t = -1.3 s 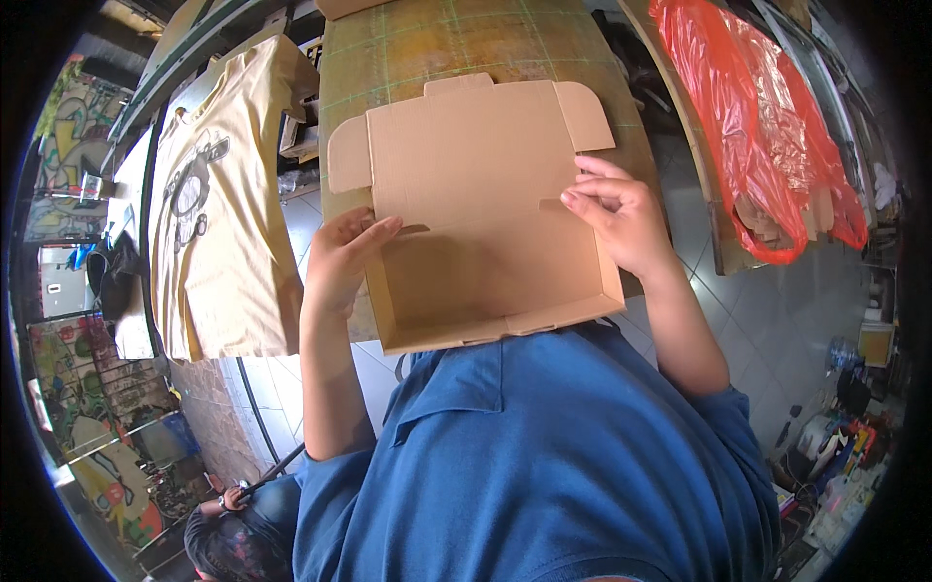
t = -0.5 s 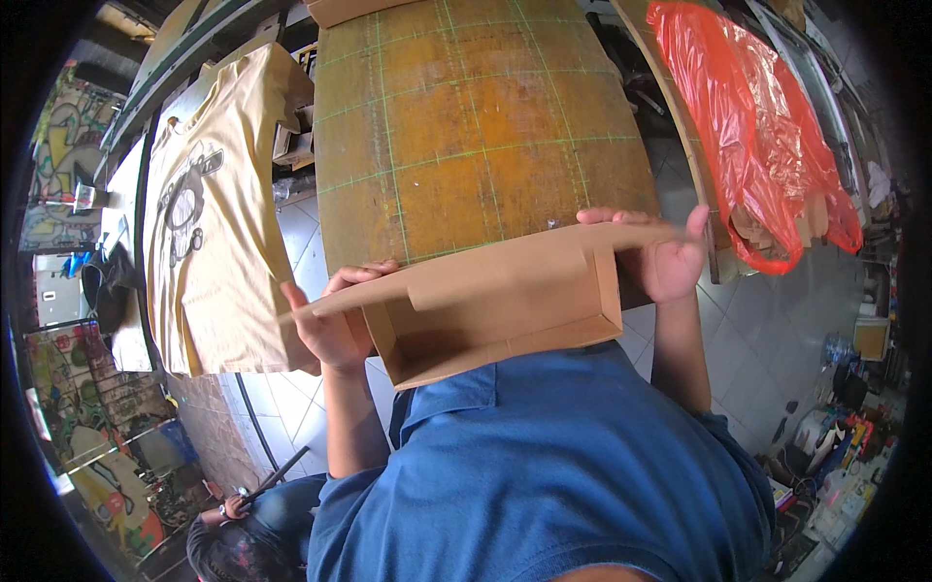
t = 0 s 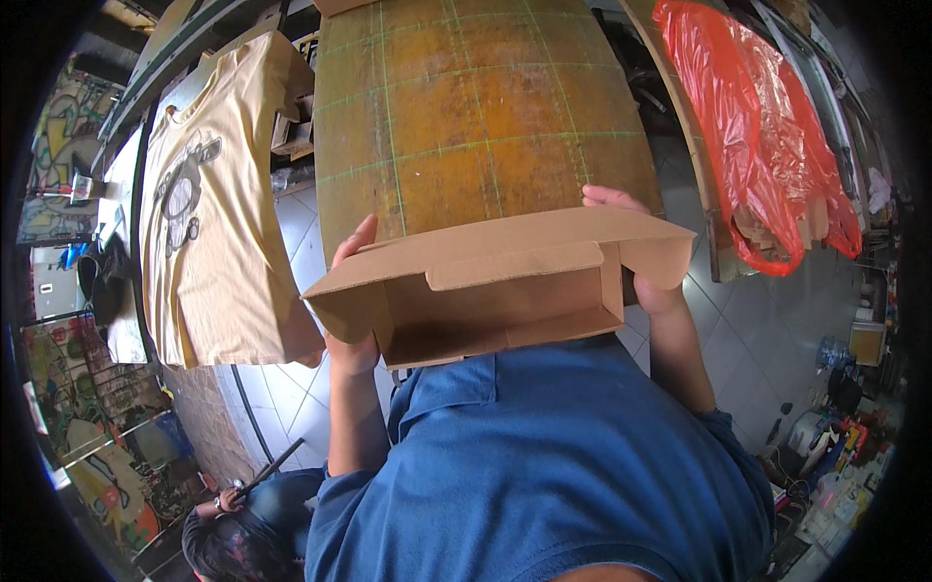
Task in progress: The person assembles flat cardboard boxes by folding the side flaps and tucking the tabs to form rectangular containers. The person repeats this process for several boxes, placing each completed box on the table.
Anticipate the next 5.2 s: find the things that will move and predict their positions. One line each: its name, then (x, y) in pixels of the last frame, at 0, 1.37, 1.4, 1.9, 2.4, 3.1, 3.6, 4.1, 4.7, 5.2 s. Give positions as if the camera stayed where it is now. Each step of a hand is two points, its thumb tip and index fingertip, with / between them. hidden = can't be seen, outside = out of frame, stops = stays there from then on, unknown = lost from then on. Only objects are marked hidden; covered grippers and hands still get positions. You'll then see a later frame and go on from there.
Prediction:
brown cardboard mailer box: (495, 284) (506, 271) (503, 258) (498, 248) (491, 258) (485, 251) (486, 250) (488, 248) (499, 253) (506, 258)
left hand: (351, 291)/(356, 229) (352, 284)/(354, 228) (356, 274)/(353, 217) (459, 282)/(437, 253) (460, 281)/(441, 260) (460, 275)/(442, 260) (456, 274)/(451, 262) (466, 270)/(462, 262) stops
right hand: (637, 230)/(595, 199) (631, 238)/(610, 184) (627, 230)/(608, 174) (534, 267)/(542, 227) (536, 266)/(541, 241) (538, 262)/(541, 246) (538, 262)/(540, 251) (535, 259)/(544, 248) (516, 263)/(529, 251) (521, 271)/(522, 256)

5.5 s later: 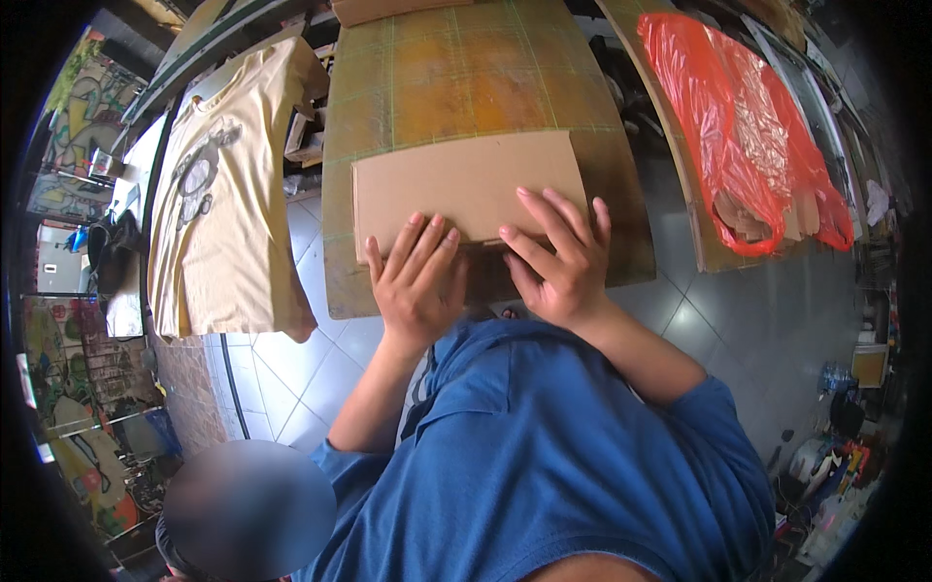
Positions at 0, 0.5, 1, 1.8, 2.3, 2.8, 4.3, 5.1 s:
brown cardboard mailer box: (467, 191) (448, 125) outside outside stops
brown cardboard mailer box: hidden hidden hidden (820, 214) (768, 202) (787, 215) (769, 353) (717, 230)
left hand: (459, 265)/(452, 237) (384, 204)/(320, 157) outside (543, 232)/(525, 165) (739, 264)/(749, 200) (765, 256)/(759, 199) (662, 286)/(697, 314) (533, 255)/(553, 202)
right hand: (512, 257)/(506, 227) (546, 200)/(577, 135) outside (789, 254)/(798, 224) (776, 232)/(777, 223) (806, 253)/(811, 247) (762, 486)/(774, 485) (853, 330)/(867, 293)

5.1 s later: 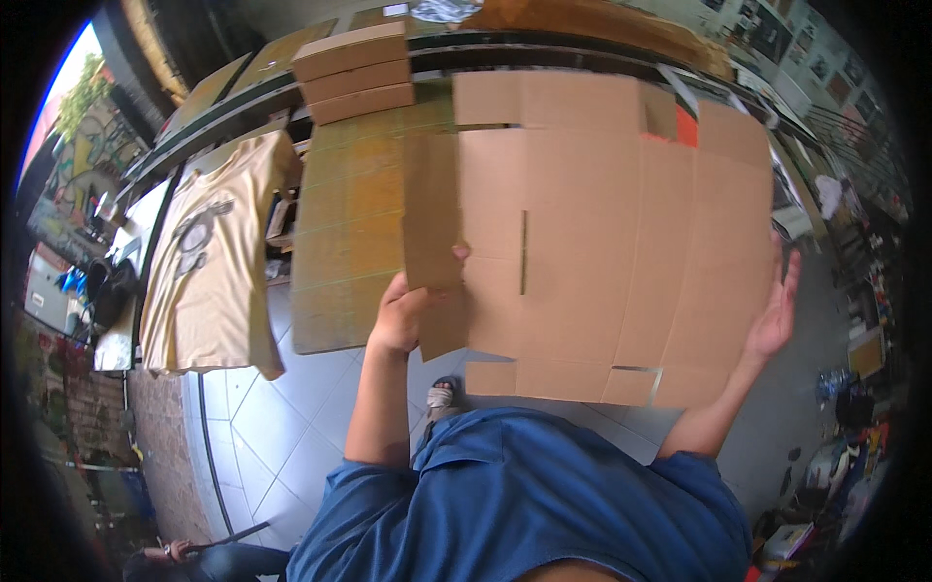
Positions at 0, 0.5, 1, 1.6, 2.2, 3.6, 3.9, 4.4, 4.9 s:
brown cardboard mailer box: (597, 240) (369, 227) (390, 242) (384, 243) (379, 231) (401, 224) (405, 233) (403, 241) (393, 229)
left hand: (441, 286)/(456, 246) (398, 317)/(398, 289) (293, 331)/(292, 292) (328, 301)/(323, 286) (337, 304)/(337, 290) (328, 305)/(326, 306) (318, 316)/(317, 329) (316, 316)/(311, 325) (346, 298)/(338, 275)
right hand: (790, 289)/(793, 248) (434, 314)/(421, 252) (474, 323)/(462, 309) (500, 320)/(485, 309) (484, 268)/(492, 260) (521, 264)/(540, 229) (522, 268)/(544, 242) (517, 292)/(535, 254) (473, 279)/(482, 245)

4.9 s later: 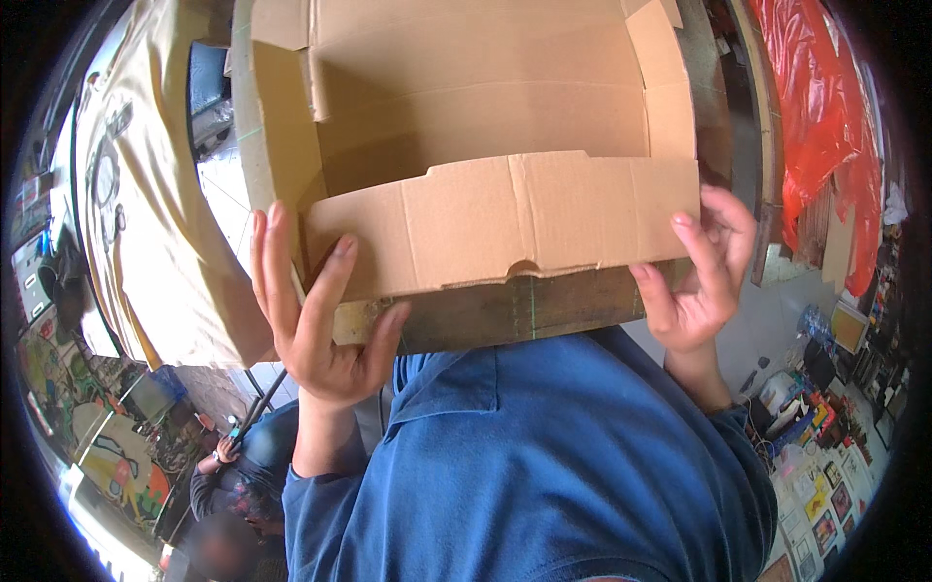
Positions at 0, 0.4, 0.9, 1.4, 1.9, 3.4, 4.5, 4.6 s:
brown cardboard mailer box: (488, 138) (481, 121) (476, 88) (461, 95) (481, 226) (530, 327) (540, 318) (536, 306)
left hand: (376, 284)/(347, 239) (401, 273)/(411, 254) (449, 235)/(462, 221) (443, 266)/(460, 239) (291, 253)/(277, 219) (314, 311)/(328, 267) (338, 328)/(330, 233) (350, 317)/(328, 225)
right hand: (633, 262)/(673, 212) (619, 253)/(609, 228) (580, 223)/(565, 210) (580, 244)/(551, 223) (669, 158)/(666, 127) (731, 230)/(705, 148) (721, 276)/(699, 187) (709, 266)/(698, 178)

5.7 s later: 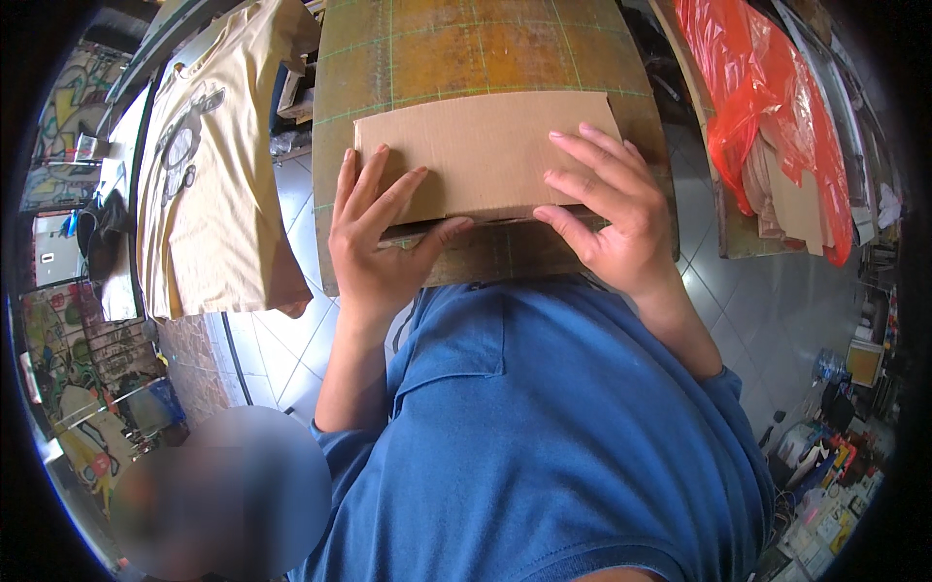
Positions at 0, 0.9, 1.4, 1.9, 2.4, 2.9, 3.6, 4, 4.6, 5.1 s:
brown cardboard mailer box: (488, 157) (485, 148) hidden outside outside outside outside outside hidden hidden
flat die-cut cardboard box blank: hidden (796, 200) (796, 200) (796, 200) (796, 200) (803, 218) (816, 359) (796, 377) (416, 145) (432, 155)
left hand: (460, 226)/(419, 173) (432, 224)/(354, 173) unknown
right hand: (542, 210)/(553, 180) (567, 222)/(615, 158) unknown

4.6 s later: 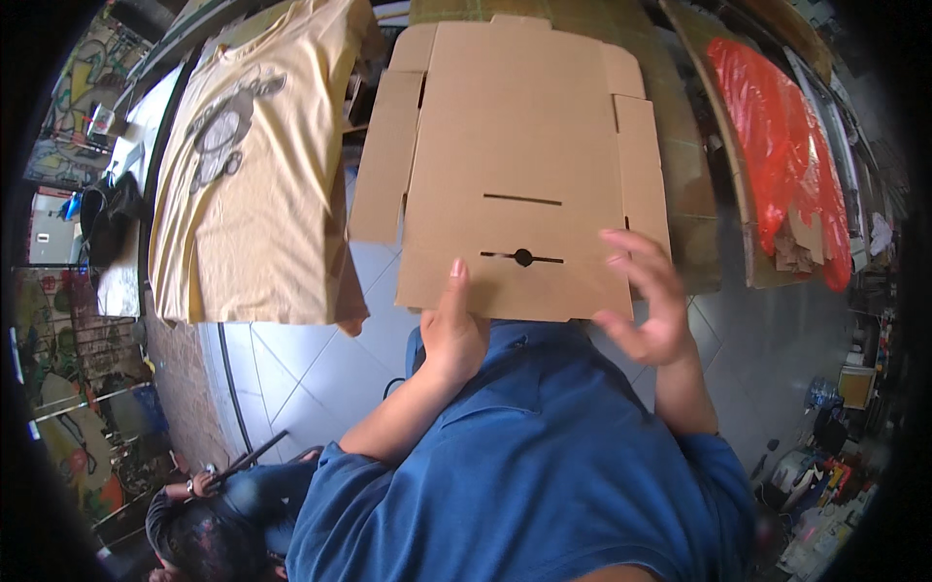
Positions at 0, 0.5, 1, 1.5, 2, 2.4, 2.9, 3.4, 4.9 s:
flat die-cut cardboard box blank: (517, 167) (522, 180) (517, 180) (500, 165) (489, 166) (488, 162) (494, 161) (513, 159) (556, 172)
left hand: (463, 268)/(470, 245) (349, 268)/(344, 246) (404, 216)/(399, 211) (410, 230)/(394, 233) (413, 231)/(400, 240) (418, 233)/(394, 236) (418, 230)/(398, 236) (407, 224)/(396, 220) (457, 235)/(451, 200)
right hand: (612, 304)/(619, 252) (618, 307)/(588, 288) (495, 292)/(474, 243) (420, 296)/(401, 222) (434, 263)/(410, 213) (440, 214)/(458, 219) (434, 194)/(449, 201) (506, 216)/(506, 189) (650, 215)/(663, 192)

